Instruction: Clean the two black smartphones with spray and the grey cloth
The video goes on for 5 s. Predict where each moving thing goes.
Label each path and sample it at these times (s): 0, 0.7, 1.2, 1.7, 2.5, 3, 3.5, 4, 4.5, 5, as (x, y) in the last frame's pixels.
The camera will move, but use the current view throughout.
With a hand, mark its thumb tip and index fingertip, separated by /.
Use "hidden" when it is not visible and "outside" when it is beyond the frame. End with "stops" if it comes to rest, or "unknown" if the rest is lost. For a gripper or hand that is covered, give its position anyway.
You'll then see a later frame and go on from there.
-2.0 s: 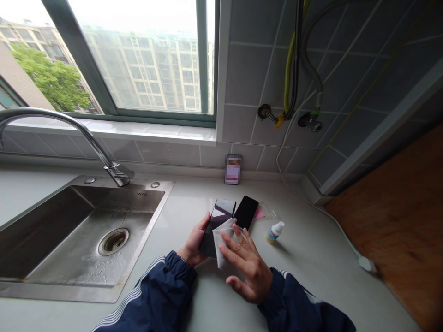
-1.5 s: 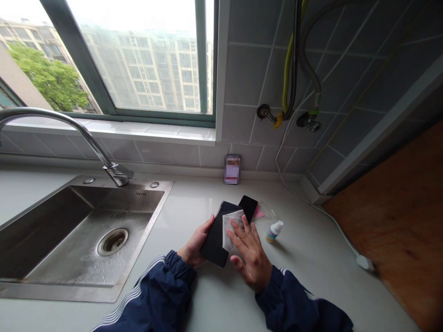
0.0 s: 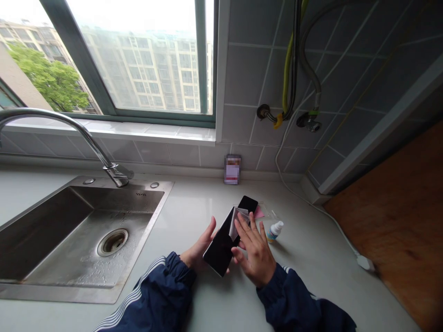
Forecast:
large black smartphone: (224, 242) (227, 237) (227, 237) (228, 237) (225, 251) (223, 237) (216, 227) (221, 233) (222, 229) (225, 249)
grey cloth: (238, 223) (215, 250) (211, 252) (217, 249) (239, 222) (225, 238) (228, 241) (236, 225) (216, 248) (236, 226)
left hand: (216, 217)/(240, 231) (214, 215)/(242, 236) (215, 216)/(243, 238) (214, 216)/(242, 235) (226, 225)/(245, 253) (219, 220)/(237, 227) (211, 211)/(230, 216) (216, 214)/(232, 218) (206, 212)/(227, 211) (221, 223)/(235, 220)
right hand: (232, 249)/(236, 220) (214, 295)/(209, 256) (213, 295)/(206, 260) (218, 273)/(211, 247) (237, 239)/(240, 216) (224, 267)/(217, 241) (228, 263)/(221, 242) (232, 251)/(231, 224) (211, 299)/(207, 256) (226, 255)/(233, 225)

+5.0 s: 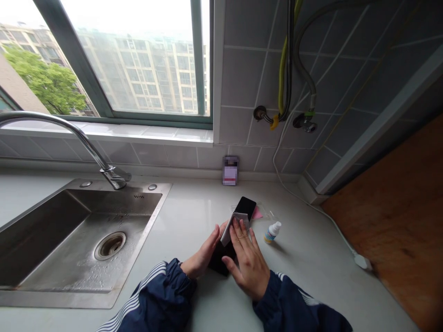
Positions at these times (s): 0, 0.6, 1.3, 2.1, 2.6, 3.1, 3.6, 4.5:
large black smartphone: (224, 251) (214, 229) (220, 244) (216, 238) (209, 230) (212, 230) (208, 227) (207, 227)
grey cloth: (234, 227) (231, 231) (237, 223) (241, 226) (246, 222) (247, 221) (238, 239) (235, 255)
left hand: (219, 225)/(234, 222) (209, 216)/(224, 218) (219, 225)/(228, 217) (218, 226)/(226, 216) (210, 217)/(217, 209) (212, 218)/(219, 210) (206, 213)/(216, 208) (212, 216)/(209, 214)
right hand: (224, 257)/(231, 227) (230, 253)/(226, 229) (229, 248)/(234, 220) (240, 238)/(238, 219) (241, 238)/(238, 220) (243, 232)/(237, 218) (239, 240)/(232, 229) (239, 237)/(233, 240)

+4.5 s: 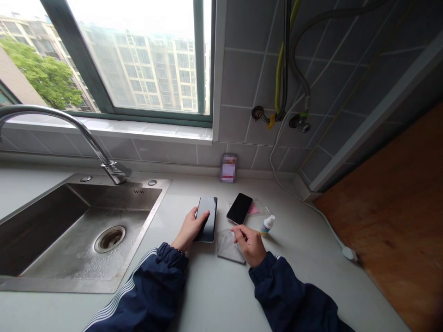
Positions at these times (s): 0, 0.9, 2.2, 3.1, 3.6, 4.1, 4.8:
large black smartphone: (206, 219) (215, 217) (216, 215) (225, 219) stops
left hand: (210, 209)/(208, 209) (212, 208)/(206, 204) (221, 217)/(211, 203) (227, 209)/(222, 201) (249, 213)/(241, 199) (249, 214)/(240, 194) (243, 211)/(232, 191)
right hand: (235, 229)/(230, 233) (238, 227)/(233, 233) (237, 227)/(233, 233) (234, 232)/(242, 245) (243, 234)/(247, 252) (245, 231)/(244, 252) (242, 224)/(239, 233)

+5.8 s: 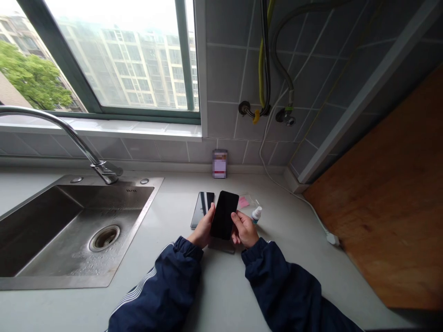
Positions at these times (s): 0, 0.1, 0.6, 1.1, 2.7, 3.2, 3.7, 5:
black smartphone with pale edges: (224, 215) (223, 217) (222, 219) (216, 213) (221, 216) (215, 212) hidden (216, 212)
small spray bottle: (256, 215) (256, 215) (256, 215) (256, 215) (239, 230) (236, 228) (234, 228) (260, 218)
left hand: (217, 203)/(232, 211) (217, 203)/(234, 212) (214, 203)/(235, 210) (206, 200)/(224, 200) (212, 202)/(231, 204) (207, 199)/(224, 201) unknown
right hand: (231, 213)/(230, 220) (230, 214)/(231, 221) (229, 214)/(230, 206) (235, 222)/(229, 217) (233, 219)/(234, 231) (235, 208)/(231, 228) (232, 211)/(231, 232) (261, 206)/(265, 201)

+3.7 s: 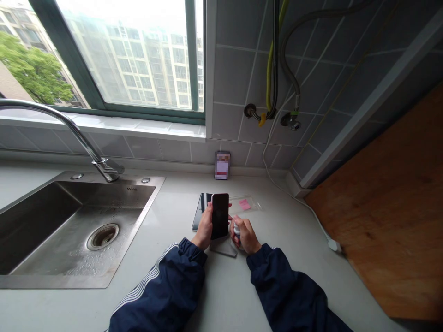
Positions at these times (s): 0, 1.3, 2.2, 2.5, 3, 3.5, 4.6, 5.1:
black smartphone with pale edges: hidden (218, 215) (203, 205) (205, 206) (206, 207) (212, 210) (210, 214) (204, 211)
grey cloth: (224, 246) (224, 246) (221, 244) (220, 243) (223, 240) (209, 255) (210, 226) (208, 227)
small spray bottle: (237, 231) (263, 222) stops
right hand: (234, 214)/(233, 235) (264, 210)/(268, 205) (218, 236)/(218, 229) (217, 235)/(216, 235) (225, 233)/(225, 236) (217, 221)/(219, 222) (205, 248)/(205, 222) (211, 249)/(204, 226)

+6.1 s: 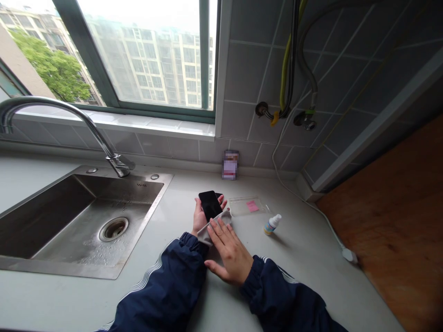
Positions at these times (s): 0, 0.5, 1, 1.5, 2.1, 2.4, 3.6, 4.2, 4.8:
black smartphone with pale edges: (211, 208) (210, 208) (210, 206) (209, 206) (210, 206) (213, 207) (219, 209) stops
grey cloth: (213, 231) (213, 230) (217, 227) (214, 230) (213, 230) (216, 224) (217, 224) (218, 223) (221, 219)
left hand: (198, 197)/(218, 193) (196, 197)/(216, 192) (195, 196)/(214, 191) (196, 196)/(214, 191) (197, 196)/(215, 191) (201, 197)/(217, 192) (209, 199)/(226, 197) (212, 199)/(233, 200) (211, 201)/(232, 200)
right hand: (207, 261)/(208, 226) (206, 258)/(209, 226) (212, 248)/(213, 221) (209, 252)/(212, 221) (206, 254)/(210, 221) (209, 246)/(215, 216) (206, 249)/(216, 214) (207, 248)/(218, 213) (215, 234)/(221, 209)

